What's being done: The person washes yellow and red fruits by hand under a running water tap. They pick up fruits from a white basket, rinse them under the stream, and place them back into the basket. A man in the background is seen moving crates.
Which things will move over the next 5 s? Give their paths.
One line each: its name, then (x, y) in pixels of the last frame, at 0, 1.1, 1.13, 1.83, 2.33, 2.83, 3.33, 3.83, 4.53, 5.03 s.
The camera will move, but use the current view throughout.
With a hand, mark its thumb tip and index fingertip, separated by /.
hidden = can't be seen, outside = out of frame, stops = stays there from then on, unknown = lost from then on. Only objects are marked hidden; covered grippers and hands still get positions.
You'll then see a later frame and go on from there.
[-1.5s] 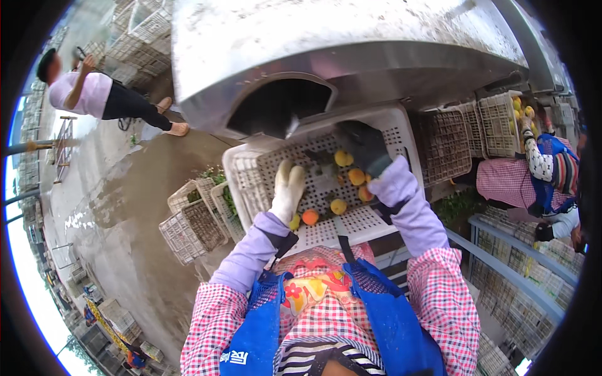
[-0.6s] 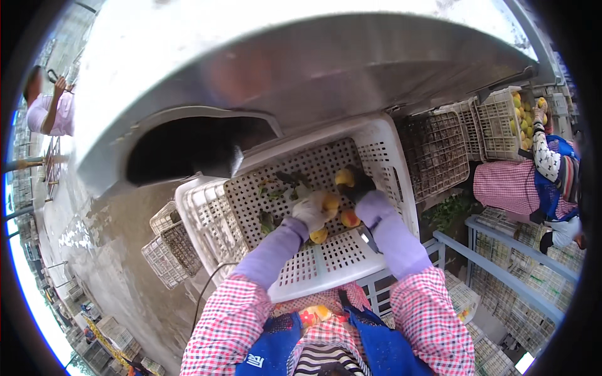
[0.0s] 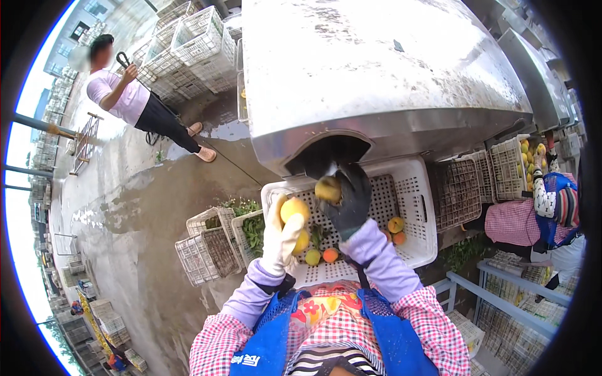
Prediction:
golden peach: (294, 211) (324, 187) (319, 180) hidden hidden hidden hidden hidden hidden hidden
large yellow peach: (299, 241) (306, 232) (303, 231) (307, 206) (316, 179) hidden hidden hidden hidden hidden
creased yellow peach: hidden hidden hidden hidden hidden hidden hidden (360, 221) (321, 162) hidden
blushed yellow peach: hidden hidden hidden hidden hidden (358, 246) (350, 232) (341, 218) (299, 207) (304, 195)
round yellow peach: (354, 249) (354, 249) (354, 249) (354, 249) (354, 249) (354, 249) (350, 248) (343, 245) (305, 234) (305, 229)
left hand: (298, 217)/(286, 197) (297, 200)/(313, 203) (293, 199)/(310, 202) (291, 190)/(310, 186) (296, 188)/(308, 177) (282, 200)/(296, 195) (356, 258)/(365, 246) (348, 219)/(351, 225) (297, 207)/(300, 199) (289, 200)/(300, 183)
right hand: (317, 198)/(336, 172) (315, 198)/(331, 167) (312, 188)/(330, 160) (301, 236)/(320, 184) (306, 194)/(331, 160) (314, 163)/(329, 135) (381, 239)/(380, 227) (356, 240)/(357, 203) (313, 173)/(320, 153) (308, 206)/(326, 165)

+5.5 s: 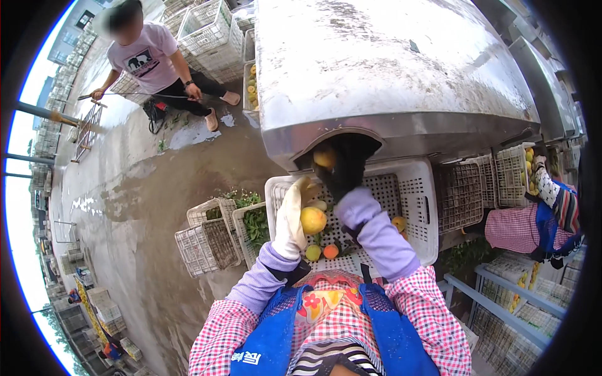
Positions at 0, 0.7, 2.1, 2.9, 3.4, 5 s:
round yellow peach: (312, 220) (321, 200) hidden hidden hidden hidden
large yellow-red peach: (398, 224) (398, 224) (380, 219) (336, 190) hidden hidden
red-orange peach: (330, 251) (330, 251) (326, 251) (308, 200) (299, 199) hidden
green-yellow peach: (313, 253) (313, 253) hidden (305, 227) (295, 237) (331, 165)
left hand: (299, 188)/(305, 183) (322, 202)/(314, 172) (319, 254)/(336, 243) (295, 202)/(311, 197) (285, 201)/(304, 189) (289, 187)/(295, 172)
right hand: (322, 173)/(336, 148) (311, 213)/(329, 179) (377, 226)/(383, 207) (325, 207)/(349, 171) (310, 154)/(325, 133) (319, 175)/(339, 148)

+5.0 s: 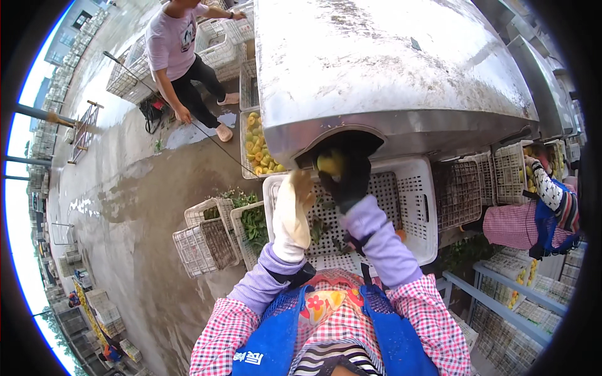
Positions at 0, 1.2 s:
small orange peach: (400, 235) (358, 232)
left hand: (288, 187)/(294, 172) (337, 224)/(341, 219)
right hand: (317, 174)/(338, 146) (360, 245)/(349, 223)

